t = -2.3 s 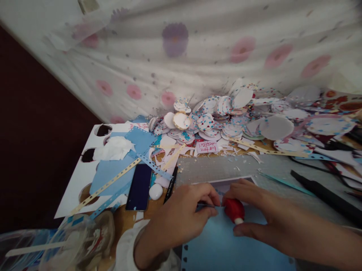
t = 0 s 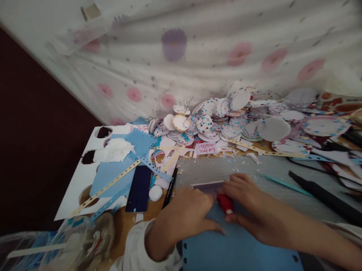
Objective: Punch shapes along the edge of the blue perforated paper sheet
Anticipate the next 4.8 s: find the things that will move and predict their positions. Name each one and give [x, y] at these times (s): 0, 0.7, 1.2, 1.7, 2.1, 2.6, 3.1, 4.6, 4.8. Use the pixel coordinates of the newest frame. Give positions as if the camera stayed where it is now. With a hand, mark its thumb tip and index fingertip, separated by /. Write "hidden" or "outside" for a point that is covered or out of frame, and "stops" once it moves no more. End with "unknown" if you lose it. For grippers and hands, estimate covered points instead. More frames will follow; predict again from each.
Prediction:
blue perforated paper sheet: [240, 248] [235, 247] [232, 245] [231, 246] [232, 244] [230, 244] [233, 244] [228, 243] [227, 240]
red craft punch: [226, 203] [228, 204] [244, 196] [246, 204] [245, 204] [241, 194] [240, 201] [230, 204] [228, 203]
left hand: [230, 228]/[214, 212] [217, 224]/[207, 221] [218, 227]/[209, 226] [218, 229]/[210, 229] [218, 227]/[212, 228] [214, 229]/[204, 228] [215, 222]/[202, 227] [214, 214]/[203, 222] [211, 213]/[202, 216]
right hand: [228, 213]/[228, 212] [231, 218]/[229, 213] [231, 200]/[239, 208] [242, 213]/[234, 216] [240, 210]/[235, 215] [230, 196]/[234, 202] [237, 220]/[242, 211] [228, 218]/[228, 209] [226, 212]/[227, 210]

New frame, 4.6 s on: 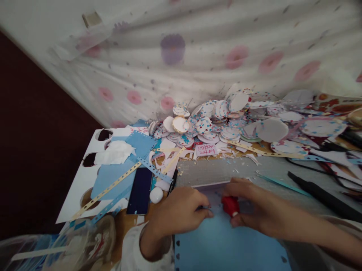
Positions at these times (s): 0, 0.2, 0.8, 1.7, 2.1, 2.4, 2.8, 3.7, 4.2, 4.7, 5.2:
blue perforated paper sheet: [229, 245] [228, 242] [235, 249] [233, 245] [232, 244] [234, 246] [234, 249] [226, 248] [228, 239] [227, 235] [224, 239]
red craft punch: [231, 205] [229, 205] [228, 203] [229, 199] [227, 203] [229, 205] [231, 209] [237, 211] [241, 194] [237, 193] [242, 185]
left hand: [214, 216]/[204, 224] [212, 215]/[203, 218] [252, 233]/[223, 208] unknown
right hand: [229, 220]/[229, 211] [226, 214]/[228, 211] [235, 214]/[225, 209] [227, 217]/[229, 207] [228, 221]/[226, 209] [229, 221]/[224, 205] [229, 227]/[229, 213] [237, 229]/[234, 209] [232, 204]/[228, 204] [230, 200]/[229, 204] [231, 194]/[236, 194]

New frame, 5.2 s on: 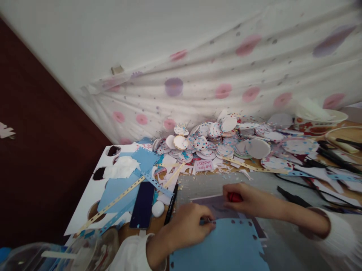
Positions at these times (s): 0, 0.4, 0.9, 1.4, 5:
red craft punch: [234, 197] [233, 202] [228, 213] [227, 215] hidden
shallow white box: [219, 208] [219, 208] [219, 208] [219, 208] [235, 221]
left hand: [215, 228]/[218, 224] [219, 223]/[220, 222] [219, 222]/[222, 222] [218, 217]/[219, 219] unknown
right hand: [225, 206]/[230, 206] [229, 216]/[235, 211] [232, 231]/[227, 221] [234, 233]/[222, 221] [260, 233]/[258, 226]

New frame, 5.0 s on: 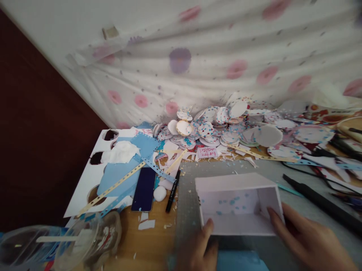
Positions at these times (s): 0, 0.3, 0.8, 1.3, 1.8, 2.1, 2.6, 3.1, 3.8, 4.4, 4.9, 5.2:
blue perforated paper sheet: hidden [237, 261] [236, 247] [244, 258] [241, 263] [239, 254] [240, 251] [240, 250] [240, 246] [227, 254] [234, 261] [253, 261]
shallow white box: [239, 206] [225, 177] [227, 173] stops
right hand: [266, 218]/[262, 211] [245, 181]/[248, 186] [259, 210]/[267, 222] [249, 214]/[238, 205] [246, 218]/[239, 219] [246, 217]/[238, 219] [245, 230]/[233, 216] [248, 237]/[235, 214] [275, 231]/[259, 207] [246, 198]/[237, 191] [250, 221]/[245, 223] [269, 225]/[266, 232]

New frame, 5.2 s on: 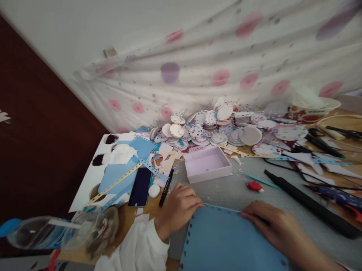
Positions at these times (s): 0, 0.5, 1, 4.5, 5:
blue perforated paper sheet: [229, 243] [219, 233] [213, 216] [188, 222] [189, 222]
shallow white box: [208, 165] [205, 161] [202, 156] stops
left hand: [203, 201]/[202, 206] [187, 170]/[190, 171] [183, 171]/[185, 161] [232, 221]/[208, 187] [231, 221]/[208, 187]
right hand: [245, 213]/[244, 221] [241, 214]/[240, 225] [232, 193]/[234, 200] unknown

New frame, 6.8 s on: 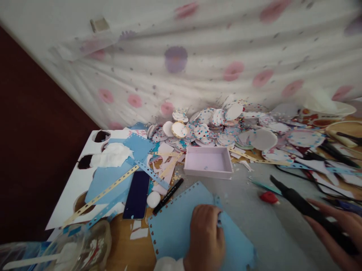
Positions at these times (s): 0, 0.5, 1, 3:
blue perforated paper sheet: [195, 229] [200, 238] [200, 238] hidden

